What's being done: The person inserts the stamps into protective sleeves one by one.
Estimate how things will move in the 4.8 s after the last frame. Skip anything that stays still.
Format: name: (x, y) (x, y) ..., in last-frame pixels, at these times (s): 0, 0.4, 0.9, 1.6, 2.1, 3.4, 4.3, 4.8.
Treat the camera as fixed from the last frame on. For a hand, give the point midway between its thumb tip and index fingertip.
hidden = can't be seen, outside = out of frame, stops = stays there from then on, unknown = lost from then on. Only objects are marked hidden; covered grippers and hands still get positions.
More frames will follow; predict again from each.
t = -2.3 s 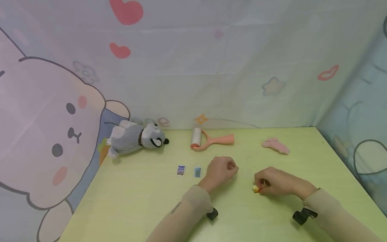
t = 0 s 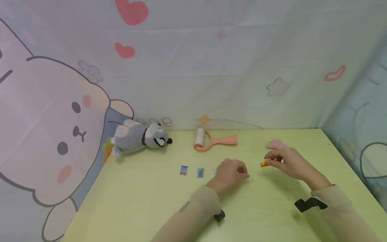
yellow and orange stamp: (264, 164) (257, 161) (247, 159) (238, 160) (233, 156) stops
left hand: (243, 172) (235, 167) (228, 166) (219, 161) (219, 162) (220, 160) stops
right hand: (259, 160) (255, 158) (244, 156) (236, 154) (232, 152) stops

